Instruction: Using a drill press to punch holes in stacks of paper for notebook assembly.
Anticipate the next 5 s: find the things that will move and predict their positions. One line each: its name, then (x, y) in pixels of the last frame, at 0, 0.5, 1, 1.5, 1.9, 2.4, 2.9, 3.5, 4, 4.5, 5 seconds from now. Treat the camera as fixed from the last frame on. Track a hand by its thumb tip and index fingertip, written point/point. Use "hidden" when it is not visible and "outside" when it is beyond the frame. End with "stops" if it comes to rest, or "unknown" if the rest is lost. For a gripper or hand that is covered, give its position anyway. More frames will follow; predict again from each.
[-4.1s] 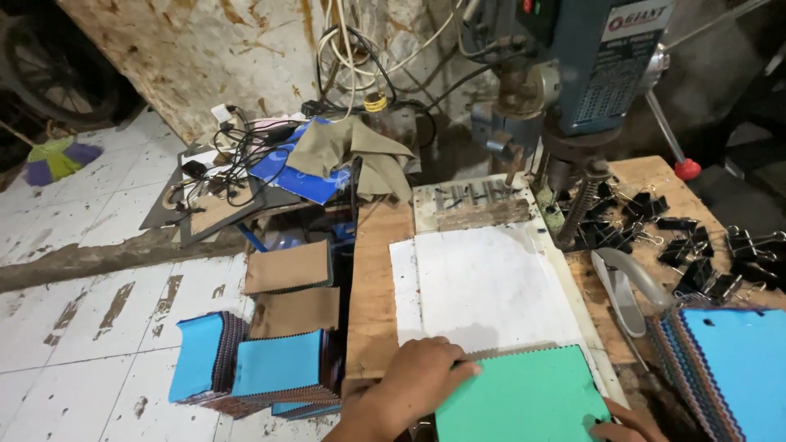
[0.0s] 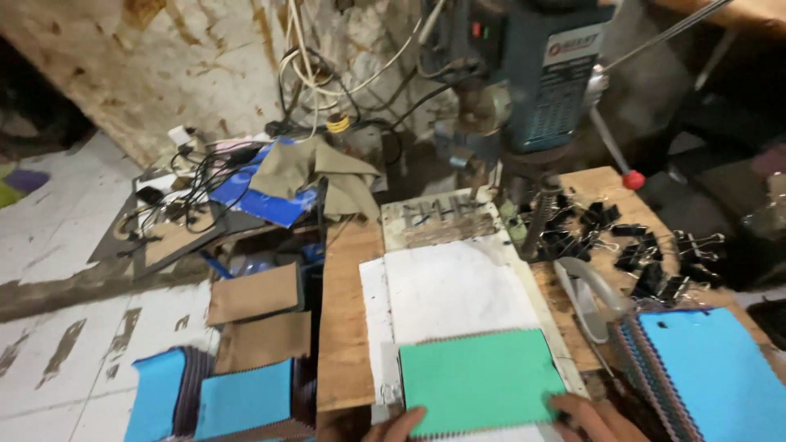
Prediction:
green-topped clipped stack of sheets: (481, 383) (472, 269) (467, 259) (468, 257) (467, 256) (466, 256) (467, 257) (467, 255) (466, 260) stops
left hand: outside/(426, 411) (422, 313)/(426, 280) (421, 308)/(418, 271) (428, 301)/(420, 270) (428, 297)/(420, 268) (429, 298)/(422, 271) (458, 289)/(451, 263) (524, 274)/(495, 230) (522, 284)/(494, 233) (517, 287)/(495, 232) (516, 285)/(497, 234)
right hand: (553, 426)/(542, 403) (528, 300)/(531, 274) (531, 289)/(544, 262) (530, 285)/(540, 267) (528, 279)/(540, 260) (527, 281)/(540, 262) (527, 281)/(536, 264) (541, 287)/(556, 258) outside (679, 153)/(688, 182) (622, 169)/(624, 185)

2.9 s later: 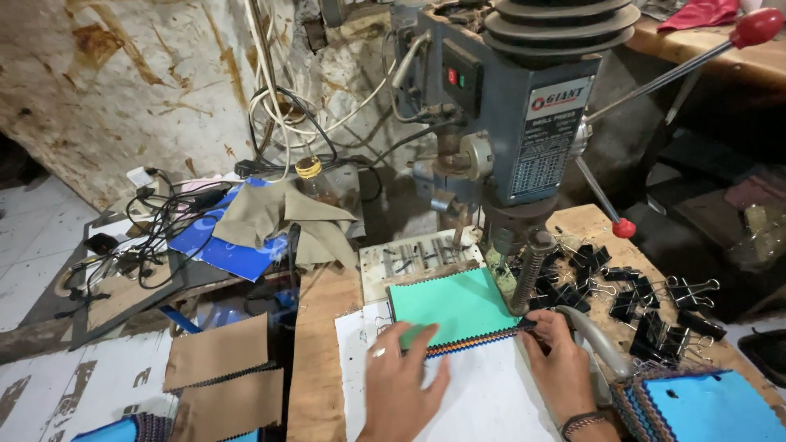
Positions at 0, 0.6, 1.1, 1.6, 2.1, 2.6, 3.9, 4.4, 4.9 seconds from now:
green-topped clipped stack of sheets: (453, 311) (453, 312) (452, 316) (451, 318) (452, 319) (455, 318) (504, 288) (504, 288) (482, 306)
drill press feed handle with red knobs: (582, 133) (582, 133) (588, 134) (586, 143) (581, 139) (569, 142) (537, 129) (545, 134) (553, 139)
left hand: (445, 357)/(436, 327) (517, 336)/(482, 282) (515, 345)/(481, 285) (509, 346)/(482, 283) (508, 344)/(485, 286) (511, 342)/(487, 285) (650, 168)/(673, 87) (574, 252)/(568, 217) (491, 305)/(487, 290)
right hand: (519, 338)/(527, 318) (535, 347)/(549, 313) (671, 37)/(699, 39) (672, 205)/(684, 235) (613, 220)/(616, 235) (590, 213)/(594, 210) (589, 112)/(595, 120) unknown

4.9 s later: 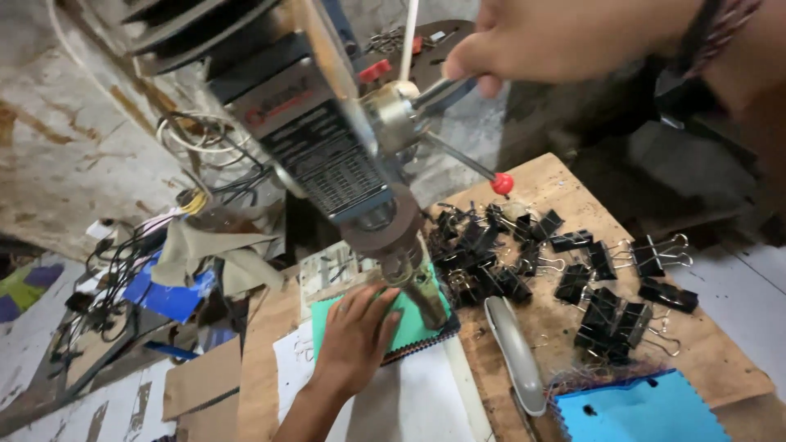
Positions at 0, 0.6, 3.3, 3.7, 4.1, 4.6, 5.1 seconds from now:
green-topped clipped stack of sheets: (381, 319) (377, 327) (350, 336) stops
drill press feed handle with red knobs: (408, 112) (407, 114) (475, 106) (427, 121) (421, 125) (433, 119) (433, 122)
left hand: (395, 315)/(397, 295) (391, 321)/(391, 307) (372, 323)/(378, 295) (375, 325)/(381, 297) (374, 324)/(381, 297) (371, 325)/(380, 297) (373, 325)/(389, 301)
right hand: (441, 67)/(493, 99) (445, 91)/(557, 119) (558, 87)/(568, 106) (516, 110)/(539, 182) (509, 112)/(536, 193) (523, 110)/(544, 182) (527, 117)/(545, 191)

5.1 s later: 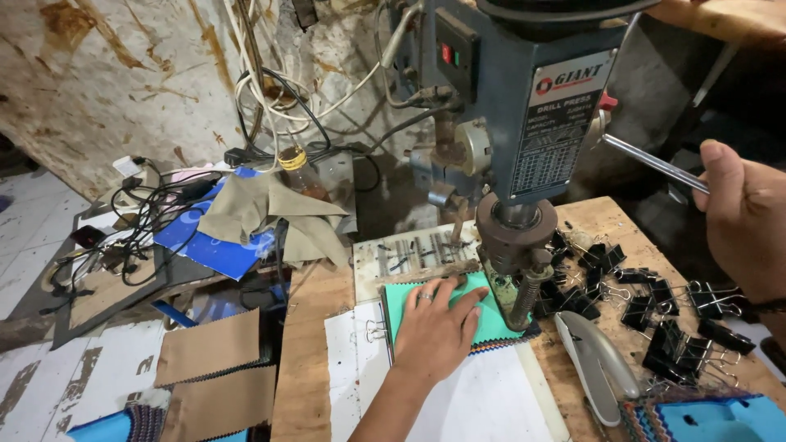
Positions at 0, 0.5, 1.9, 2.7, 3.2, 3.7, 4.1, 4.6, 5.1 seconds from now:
drill press feed handle with red knobs: (602, 133) (605, 136) (612, 136) (619, 136) (617, 138) (615, 140) stops
left hand: (476, 309)/(484, 291) (475, 309)/(483, 291) (474, 308)/(482, 290) (476, 308)/(485, 291) (477, 308)/(485, 290) (477, 309)/(484, 291) (478, 310)/(480, 304) (506, 305)/(495, 294) (496, 306)/(486, 286)
right hand: (715, 145)/(705, 211) (714, 148)/(701, 207) (703, 164)/(690, 206) (689, 193)/(697, 177) unknown

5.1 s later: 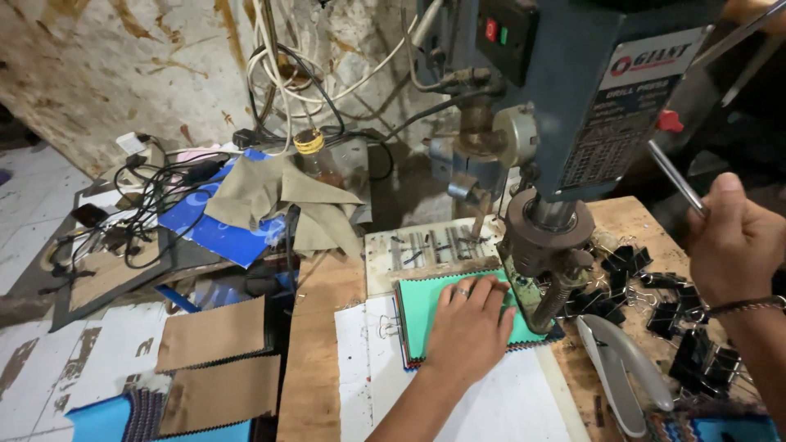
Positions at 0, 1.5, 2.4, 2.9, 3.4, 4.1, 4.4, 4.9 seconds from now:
right hand: (729, 176)/(697, 239) (692, 180)/(672, 230) (678, 179)/(659, 226) (678, 179)/(658, 224) (674, 180)/(654, 224) (676, 180)/(651, 224) (675, 179)/(650, 223) (674, 179)/(649, 229)

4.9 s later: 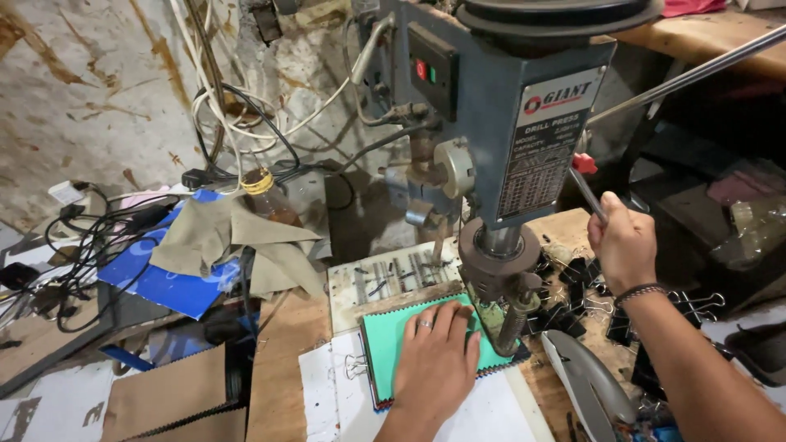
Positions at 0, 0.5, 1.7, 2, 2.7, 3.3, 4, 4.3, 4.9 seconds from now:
right hand: (610, 195)/(594, 245) (610, 196)/(593, 245) (603, 192)/(591, 236) (602, 192)/(589, 237) (603, 190)/(588, 236) (600, 189)/(588, 236) (597, 185)/(582, 228) (594, 184)/(580, 225) (589, 183)/(577, 224)

